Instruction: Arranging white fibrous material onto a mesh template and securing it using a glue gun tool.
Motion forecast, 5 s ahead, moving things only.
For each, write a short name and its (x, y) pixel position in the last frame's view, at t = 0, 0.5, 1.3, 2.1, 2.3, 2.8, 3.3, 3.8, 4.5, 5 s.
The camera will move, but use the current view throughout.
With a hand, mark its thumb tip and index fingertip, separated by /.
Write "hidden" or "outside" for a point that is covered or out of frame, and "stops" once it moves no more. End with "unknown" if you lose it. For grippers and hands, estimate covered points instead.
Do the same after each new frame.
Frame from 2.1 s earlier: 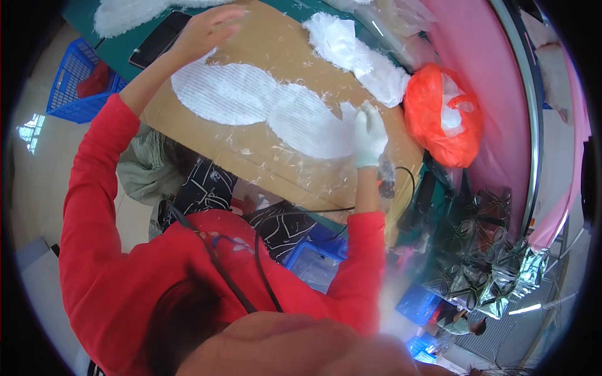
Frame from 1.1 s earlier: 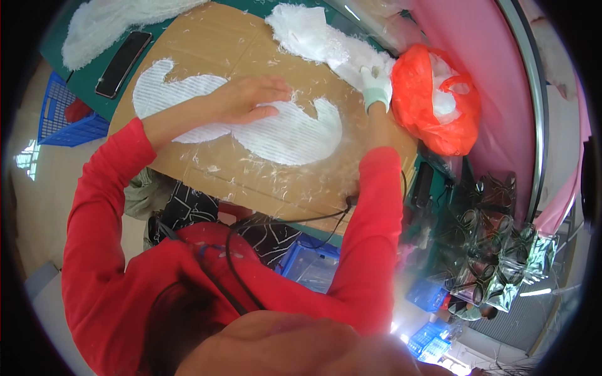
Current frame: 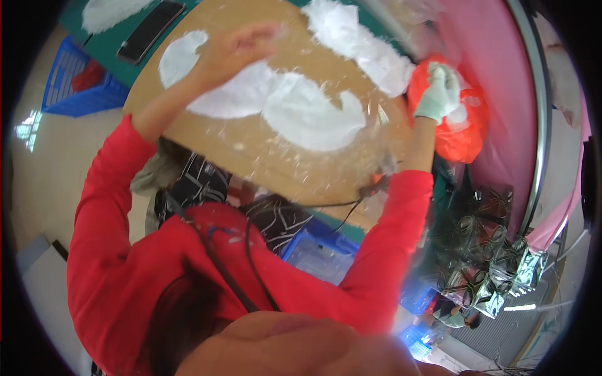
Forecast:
clear plastic template sheet: (376, 96) (290, 86) (257, 79) (241, 67) (240, 65) (230, 92) (258, 88) (267, 91) stops
left hand: (264, 50)/(271, 32) (225, 4)/outside (121, 9)/(127, 7) (97, 36)/(107, 30) (92, 31)/(101, 18) unknown
right hand: (437, 68)/(439, 64) (370, 87)/(376, 69) (344, 69)/(306, 69) (318, 71)/(280, 72) (328, 74)/(287, 74) (321, 81)/(282, 81) (354, 115)/(347, 109) (347, 121)/(348, 114) (353, 119)/(355, 112) (355, 117)/(358, 112)

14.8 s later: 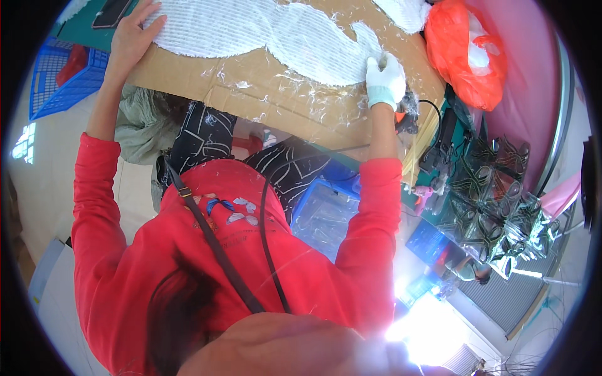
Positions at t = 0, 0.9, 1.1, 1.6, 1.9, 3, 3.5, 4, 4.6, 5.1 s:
black hot glue gun with orange trigger: (407, 115) (407, 115) (407, 115) (407, 115) (407, 115) (407, 115) (407, 115) (408, 115) (407, 117) (372, 56)
left hand: (159, 19)/(155, 6) (159, 19)/(156, 5) (163, 19)/(159, 6) (161, 18)/(156, 2) (167, 20)/(169, 6) (175, 23)/(178, 10) (179, 24)/(185, 9) (165, 15)/(169, 6) unknown
right hand: (370, 60)/(384, 56) (369, 60)/(374, 53) (370, 60)/(375, 53) (371, 57)/(377, 48) (376, 60)/(383, 54) (386, 128)/(402, 125) (386, 132)/(406, 124) (398, 128)/(401, 131) (394, 122)/(398, 126) (357, 89)/(366, 79)

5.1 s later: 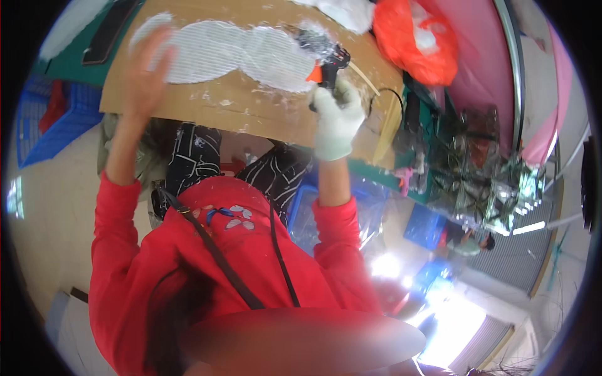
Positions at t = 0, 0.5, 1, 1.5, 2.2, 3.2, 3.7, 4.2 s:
black hot glue gun with orange trigger: (326, 58) (196, 69) (192, 75) (198, 69) (185, 18) (174, 15) stops
left hand: (169, 51)/(168, 31) (218, 79)/(230, 68) (217, 90)/(228, 80) (226, 88)/(238, 78) (184, 49)/(206, 47) (182, 57)/(165, 42) unknown
right hand: (321, 89)/(327, 79) (278, 55)/(279, 40) (258, 79)/(257, 73) (261, 73)/(258, 62) (198, 53)/(203, 44) (177, 25)/(187, 27) stops

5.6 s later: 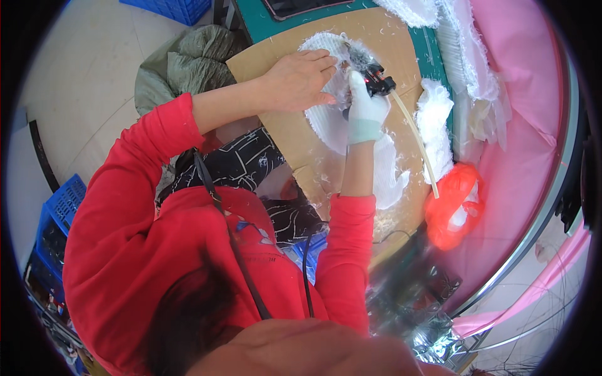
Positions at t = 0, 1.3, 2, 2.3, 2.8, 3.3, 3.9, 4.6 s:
black hot glue gun with orange trigger: (372, 72) (377, 80) (382, 95) (376, 91) (375, 91) stops
right hand: (352, 72)/(359, 76) (363, 78)/(363, 82) (366, 91)/(364, 94) (364, 90)/(363, 92) (361, 89)/(363, 91) stops

